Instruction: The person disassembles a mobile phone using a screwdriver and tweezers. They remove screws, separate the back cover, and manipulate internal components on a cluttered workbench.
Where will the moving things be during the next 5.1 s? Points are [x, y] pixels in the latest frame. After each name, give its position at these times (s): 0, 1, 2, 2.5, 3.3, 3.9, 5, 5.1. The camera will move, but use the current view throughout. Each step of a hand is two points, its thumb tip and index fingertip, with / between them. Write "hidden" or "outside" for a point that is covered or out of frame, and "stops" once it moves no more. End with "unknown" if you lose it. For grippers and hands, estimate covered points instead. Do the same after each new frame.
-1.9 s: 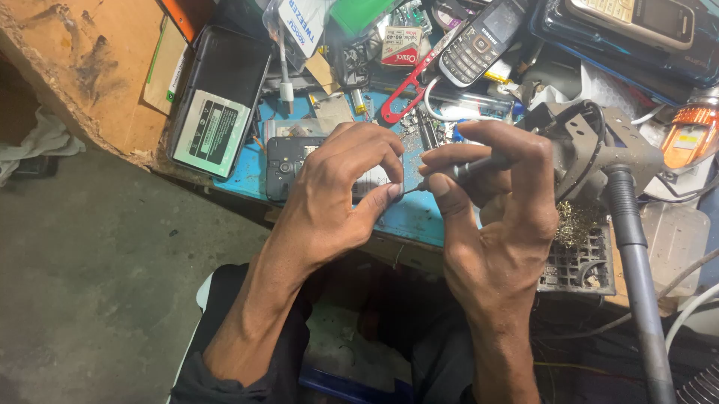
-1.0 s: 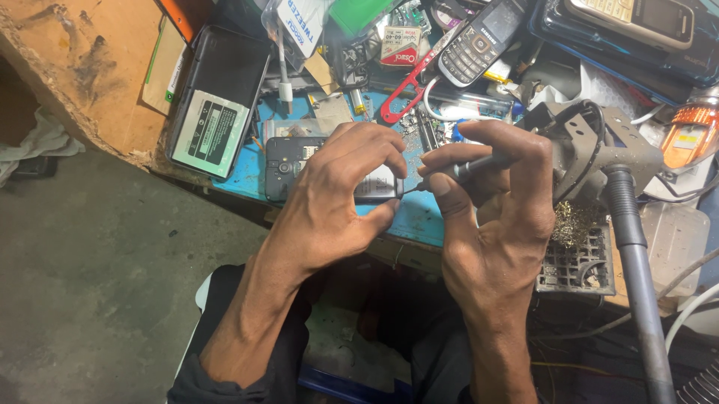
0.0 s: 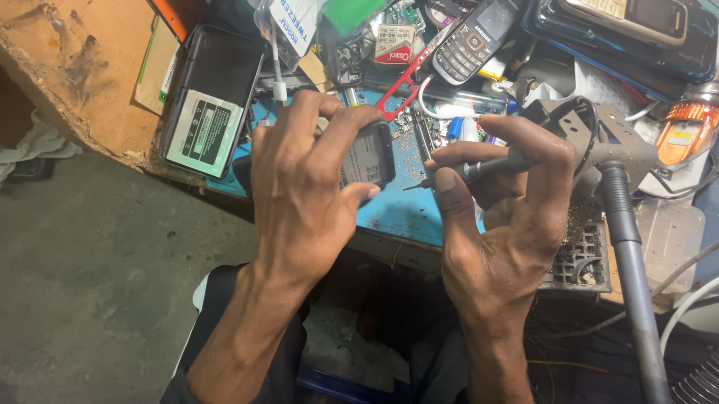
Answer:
black smartphone with back cover off and white label: [320, 164] [332, 189] [327, 167] stops
dark green precision screwdriver: [476, 169] [487, 174] [473, 172] [460, 173] [452, 170] [448, 169] [442, 171] [441, 171]
left hand: [383, 193]/[376, 111] [352, 194]/[375, 177] [372, 142]/[371, 125] [372, 146]/[369, 129] [374, 144]/[376, 123] [422, 185]/[428, 118] [375, 149]/[412, 138] [382, 154]/[425, 148]
right hand: [432, 165]/[491, 121] [460, 163]/[522, 131] [432, 163]/[491, 124] [416, 170]/[465, 137] [405, 176]/[446, 129] [448, 159]/[439, 130] [442, 157]/[421, 143] [442, 158]/[421, 142]

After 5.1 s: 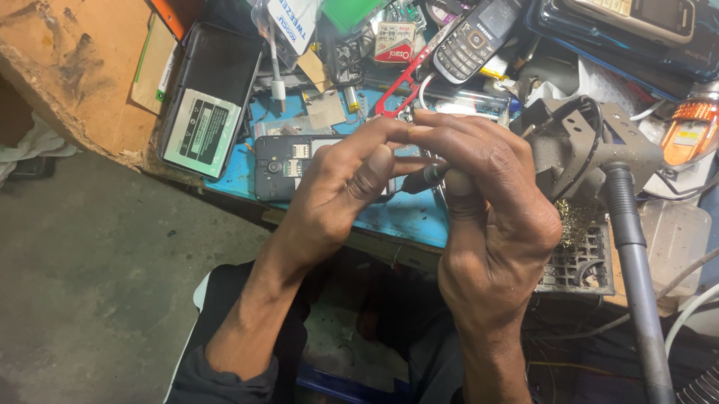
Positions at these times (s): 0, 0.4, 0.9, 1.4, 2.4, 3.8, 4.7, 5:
left hand: [382, 153]/[425, 146] [406, 167]/[423, 133] [363, 140]/[403, 141] [363, 138]/[395, 136] [414, 181]/[409, 129] [386, 147]/[388, 116] [386, 154]/[393, 122] [405, 156]/[409, 132]
right hand: [443, 157]/[421, 141] [449, 155]/[423, 148] [452, 155]/[418, 152] [444, 158]/[411, 156] [454, 170]/[420, 167] [412, 179]/[442, 130] [409, 171]/[440, 133] [408, 166]/[442, 125]

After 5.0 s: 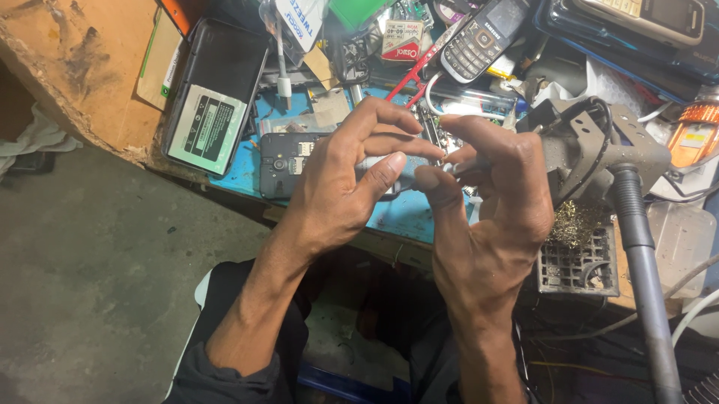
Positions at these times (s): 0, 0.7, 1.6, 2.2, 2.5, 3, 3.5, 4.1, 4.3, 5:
dark green precision screwdriver: [458, 168] [455, 162] [458, 165] [460, 167] [457, 168] [475, 168] [497, 166] [521, 172] [526, 172] [492, 171]
left hand: [411, 154]/[415, 130] [399, 153]/[406, 118] [390, 157]/[404, 122] [385, 159]/[403, 121] [384, 157]/[404, 122] [388, 159]/[404, 126] [425, 204]/[426, 135] [425, 221]/[447, 164] [424, 213]/[441, 158] [302, 136]/[315, 122]
right hand: [415, 164]/[450, 123] [409, 171]/[454, 109] [410, 164]/[449, 116] [426, 167]/[463, 120] [423, 167]/[462, 122] [441, 165]/[490, 114] [450, 163]/[513, 109] [485, 161]/[555, 123] [490, 158]/[560, 122] [457, 163]/[514, 117]

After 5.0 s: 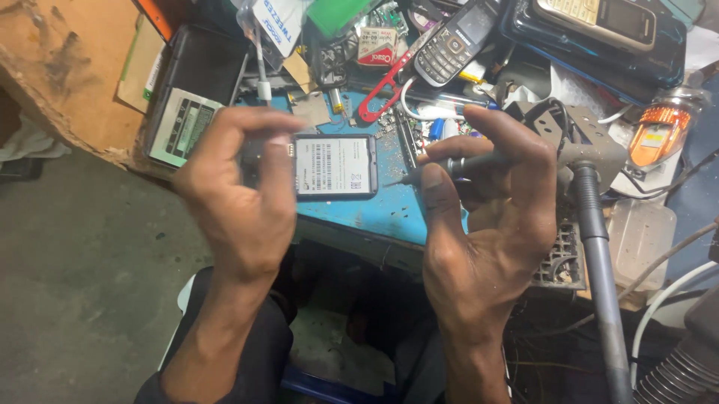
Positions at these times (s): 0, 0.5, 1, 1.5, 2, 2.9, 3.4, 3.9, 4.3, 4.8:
black smartphone with back cover off and white label: [308, 166] [303, 164] [306, 160] [304, 159] [355, 124] [304, 114] [314, 115] [317, 117] stops
dark green precision screwdriver: [457, 167] [385, 209] [381, 212] [399, 202] [401, 190] [419, 168] [409, 168] [409, 169] [406, 168] [404, 172]
left hand: [282, 136]/[294, 123] [267, 159]/[237, 120] [265, 152]/[230, 128] [248, 139]/[243, 108] [341, 175]/[324, 98] [312, 137]/[261, 66] [323, 141]/[279, 71] [322, 152]/[280, 80] stops
right hand: [426, 161]/[475, 117] [379, 189]/[408, 135] [377, 194]/[398, 143] [398, 187]/[415, 134] [388, 167]/[424, 119] [394, 165]/[439, 124] [388, 168]/[417, 139] [386, 168]/[418, 139] [379, 156]/[401, 127] [376, 161]/[399, 126]

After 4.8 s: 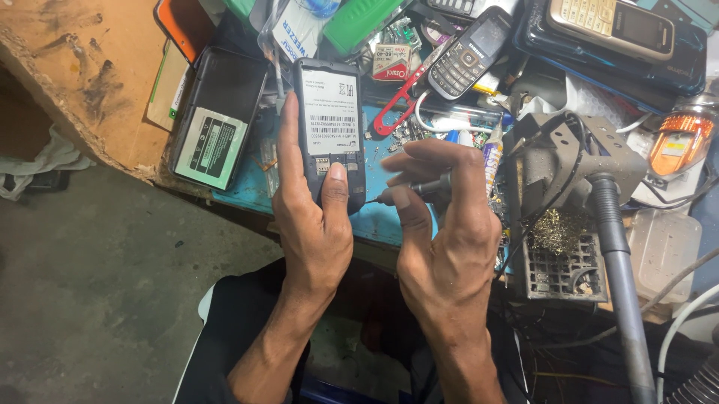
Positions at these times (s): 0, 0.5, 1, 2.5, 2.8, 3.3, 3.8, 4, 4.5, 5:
right hand: [390, 180]/[413, 145] [396, 179]/[407, 149] [400, 187]/[416, 146] [400, 195]/[398, 143] [402, 174]/[415, 136] [399, 182]/[406, 129] [408, 207]/[401, 147] [398, 178]/[412, 132] [407, 177]/[410, 119] [401, 189]/[402, 130]

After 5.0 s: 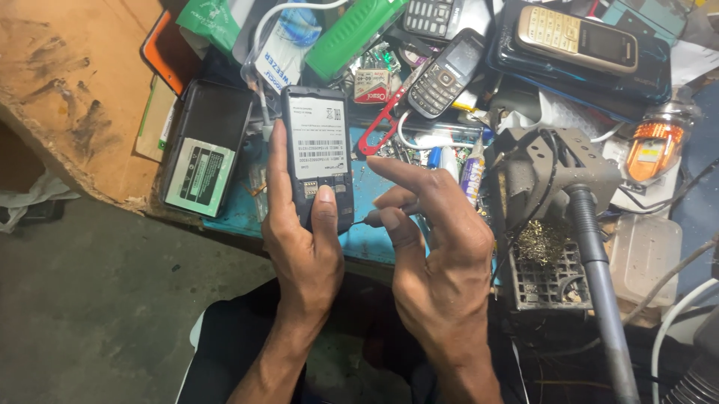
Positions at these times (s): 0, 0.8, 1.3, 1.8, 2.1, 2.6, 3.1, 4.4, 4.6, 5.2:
dark green precision screwdriver: [399, 212] [404, 211] [405, 212] [408, 216] [410, 216] [423, 213] [425, 214] [457, 216] [469, 218] [477, 217]
left hand: [324, 185]/[279, 125] [324, 188]/[283, 127] [325, 190]/[279, 123] [330, 192]/[293, 140] [330, 201]/[313, 164] [350, 231]/[344, 223] [351, 231]/[343, 225] [379, 227]/[366, 217] [394, 233]/[375, 208] [402, 236]/[392, 201]
right hand: [378, 209]/[375, 154] [383, 193]/[398, 154] [395, 203]/[416, 163] [392, 204]/[412, 169] [398, 202]/[418, 170] [409, 202]/[434, 169] [410, 201]/[440, 170] [450, 198]/[490, 170] [460, 195]/[509, 163] [472, 196]/[519, 166]

